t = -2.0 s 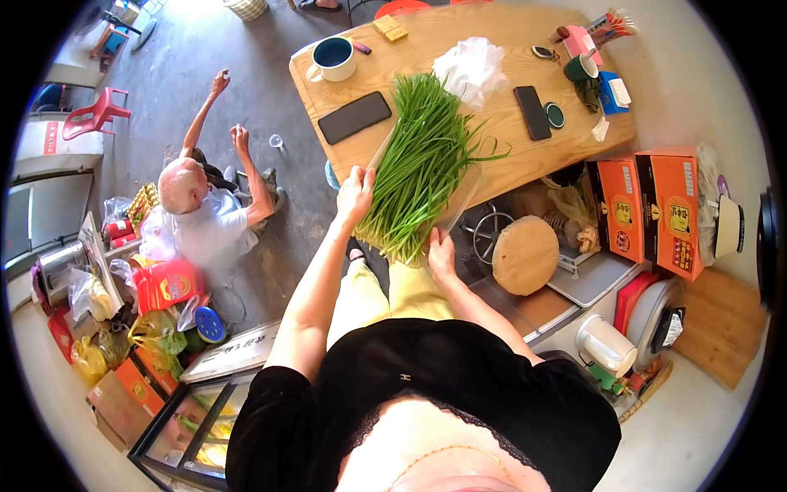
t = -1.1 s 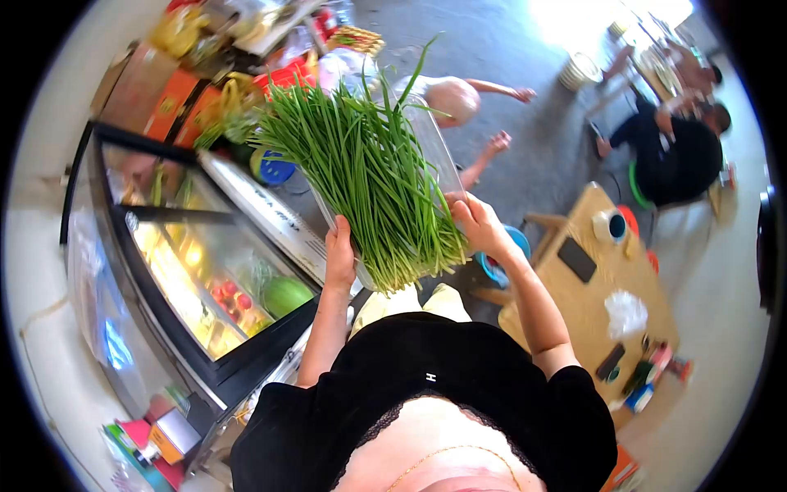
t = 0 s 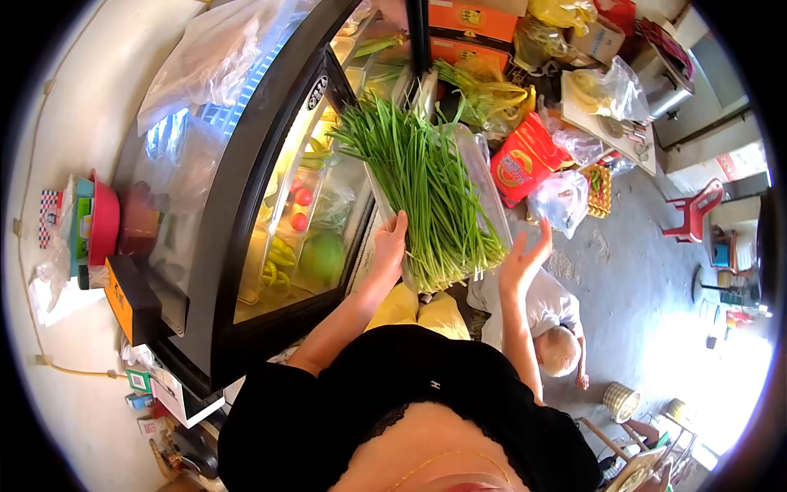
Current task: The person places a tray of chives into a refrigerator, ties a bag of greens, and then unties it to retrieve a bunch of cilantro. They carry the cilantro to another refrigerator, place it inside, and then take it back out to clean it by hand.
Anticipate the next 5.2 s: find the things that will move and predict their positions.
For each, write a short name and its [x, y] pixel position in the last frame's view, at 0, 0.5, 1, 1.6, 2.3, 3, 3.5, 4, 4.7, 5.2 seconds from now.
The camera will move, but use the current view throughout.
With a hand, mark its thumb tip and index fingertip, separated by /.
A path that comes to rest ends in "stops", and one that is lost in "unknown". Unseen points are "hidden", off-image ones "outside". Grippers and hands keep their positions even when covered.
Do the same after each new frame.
clear tray of green chives: [433, 197] [459, 144] [454, 107] [466, 66] [501, 77] [522, 77] [530, 82] [493, 71] [466, 60] [467, 70]
black-framed sliding glass fridge door: [375, 59] [375, 59] [375, 59] [375, 59] [375, 59] [369, 56] [362, 60] [342, 85] [343, 77] [347, 61]
left hand: [403, 209]/[415, 214] [426, 152]/[438, 165] [437, 113]/[440, 117] [461, 84]/[462, 92] [414, 24]/[413, 15] [406, 14]/[408, 6] [402, 27]/[395, 20] [380, 67]/[375, 56] [388, 80]/[380, 71] [389, 64]/[383, 68]
right hand: [518, 228]/[538, 216] [510, 204]/[507, 190] [502, 149]/[493, 144] [512, 104]/[505, 100] [545, 139]/[549, 120] [566, 125]/[561, 121] [573, 134]/[571, 130] [546, 122]/[551, 112] [526, 83]/[518, 82] [523, 98]/[516, 96]

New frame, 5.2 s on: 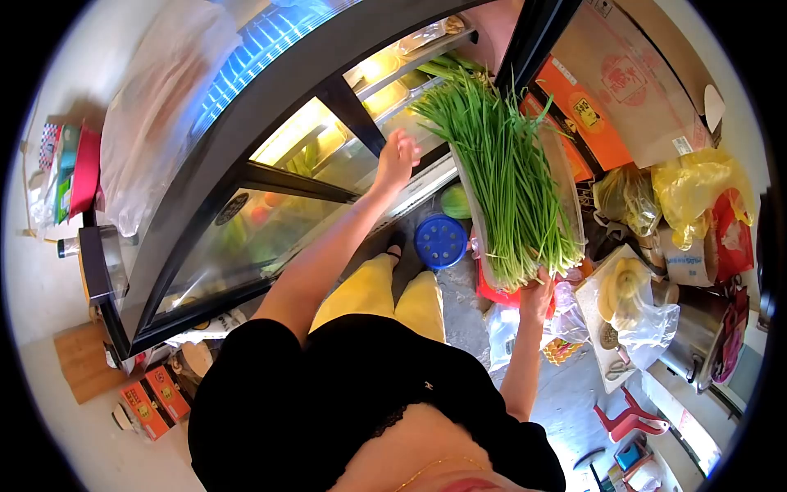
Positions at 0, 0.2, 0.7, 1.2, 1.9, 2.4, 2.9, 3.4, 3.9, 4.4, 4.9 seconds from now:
clear tray of green chives: [513, 184] [514, 189] [507, 197] [517, 199] [507, 188] [507, 184] [514, 193] [509, 194] [510, 201] [505, 201] [506, 206]
left hand: [410, 135]/[406, 128] [381, 82]/[387, 90] [359, 69]/[367, 73] [361, 76]/[357, 77] [383, 74]/[385, 80] [393, 81]/[382, 90] [364, 80]/[367, 83] [381, 81]/[365, 87] [363, 121]/[360, 115] [355, 115]/[348, 111] [368, 124]/[359, 117]
right hand: [535, 270]/[536, 255] [529, 278]/[541, 268] [540, 282]/[540, 272] [547, 281]/[548, 270] [541, 272]/[537, 258] [540, 276]/[537, 258] [541, 283]/[539, 268] [536, 281]/[536, 267] [526, 285]/[540, 274] [533, 281]/[538, 269] [529, 289]/[538, 279]

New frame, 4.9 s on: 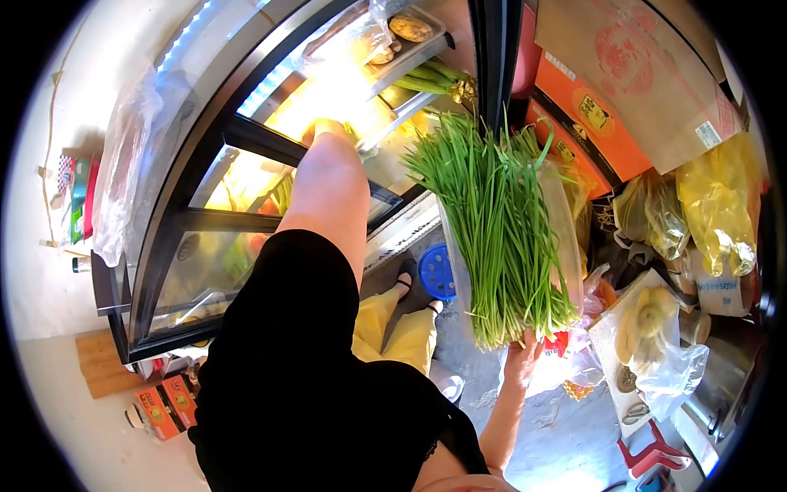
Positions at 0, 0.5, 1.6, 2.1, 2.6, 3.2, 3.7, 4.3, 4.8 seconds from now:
clear tray of green chives: [500, 234] [502, 242] [427, 225] [435, 291] [456, 312] [416, 222] [409, 186] [374, 136] [334, 112]
left hand: [335, 153]/[328, 147] [298, 127]/[317, 130] [415, 239]/[421, 228] [412, 259]/[428, 262] [411, 268]/[424, 268] [395, 226]/[414, 223] [387, 198]/[406, 190] [355, 145]/[382, 139] [329, 143]/[361, 133]
right hand: [525, 331]/[538, 319] [528, 336]/[538, 323] [401, 160]/[397, 165] [357, 112]/[357, 106] [357, 106]/[355, 100] [399, 129]/[391, 109] [499, 264]/[495, 255] [462, 165]/[467, 151] [402, 120]/[406, 113]

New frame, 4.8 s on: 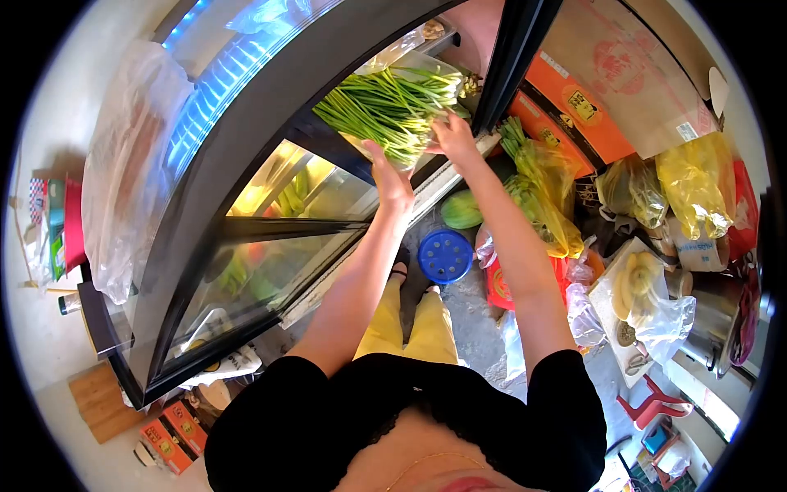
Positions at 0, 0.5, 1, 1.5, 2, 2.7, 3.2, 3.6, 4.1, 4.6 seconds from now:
clear tray of green chives: [384, 108] [345, 105] [337, 96] stops
black-framed sliding glass fridge door: [299, 194] [299, 194] [299, 194] [310, 202] [381, 153] [379, 118] stops
yellow plastic bag of greens: [545, 219] [545, 219] [545, 219] [545, 219] [545, 219] [545, 219] [545, 219] [545, 219] [592, 248] [583, 221]
left hand: [363, 139]/[384, 128] [403, 225]/[412, 214] [388, 268]/[392, 262] [319, 275]/[324, 271] [300, 281]/[304, 276] [329, 252]/[323, 236] [461, 254]/[460, 247] [521, 285]/[529, 270] [537, 255]/[544, 238] [543, 254]/[554, 240]
right hand: [431, 116]/[430, 109] [343, 105]/[341, 105] [355, 127]/[357, 122] [348, 137]/[341, 129] [504, 50]/[503, 42] [471, 328]/[469, 328] [459, 355]/[458, 354] [496, 338]/[498, 335] [564, 257]/[577, 243] [559, 247]/[560, 240]

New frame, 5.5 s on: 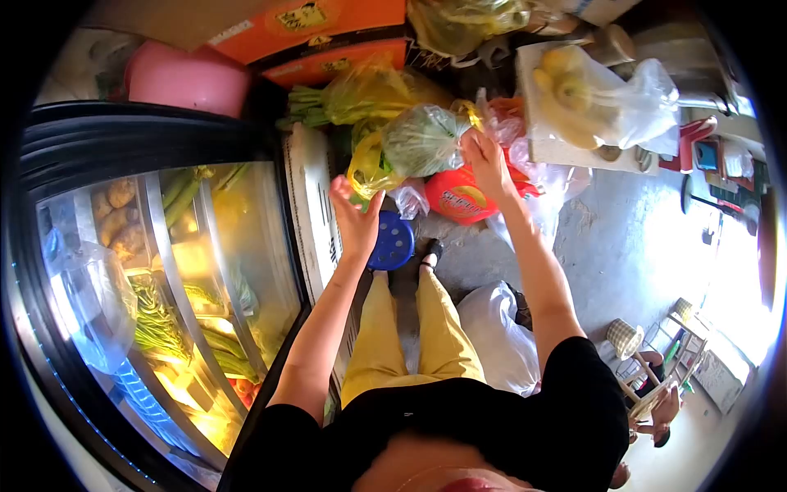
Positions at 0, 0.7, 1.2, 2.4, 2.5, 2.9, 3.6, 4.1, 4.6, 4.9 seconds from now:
clear plastic bag of cilantro: [424, 140] [499, 419] [542, 472] outside outside outside outside outside outside [547, 481]
yellow plastic bag of greens: [373, 162] [418, 183] stops
left hand: [377, 187]/[363, 181] [508, 396]/[514, 393] [562, 443]/[550, 444] outside outside outside [556, 467]/[556, 465] [555, 457]/[592, 463] [520, 475]/[535, 462] [515, 470]/[532, 397]
right hand: [464, 137]/[460, 142] [543, 417]/[537, 403] [565, 456]/[572, 451] [584, 471]/[583, 463] [581, 477]/[580, 468] [551, 478]/[559, 461] [611, 463]/[602, 457] [558, 473]/[594, 458] [622, 439]/[625, 437] [612, 436]/[624, 427]

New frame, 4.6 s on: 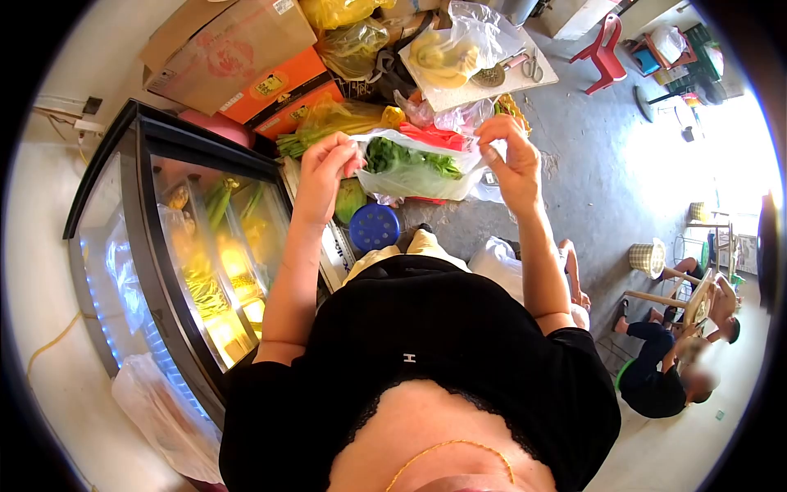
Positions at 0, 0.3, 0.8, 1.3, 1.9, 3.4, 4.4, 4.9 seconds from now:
clear plastic bag of cilantro: [416, 166] [411, 173] [412, 191] [429, 186] [424, 194] [494, 165] [499, 150] [503, 173]
left hand: [353, 140]/[363, 138] [372, 162]/[359, 128] [373, 218]/[347, 165] [424, 211]/[430, 187] [413, 215]/[413, 203] [514, 198]/[516, 194] [528, 168]/[529, 168] [501, 197]/[507, 188]
right hand: [477, 143]/[478, 141] [489, 160]/[496, 151] [506, 205]/[495, 166] [439, 205]/[441, 204] [434, 216]/[437, 221] [511, 207]/[508, 196] [521, 190]/[519, 184] [512, 201]/[511, 200]

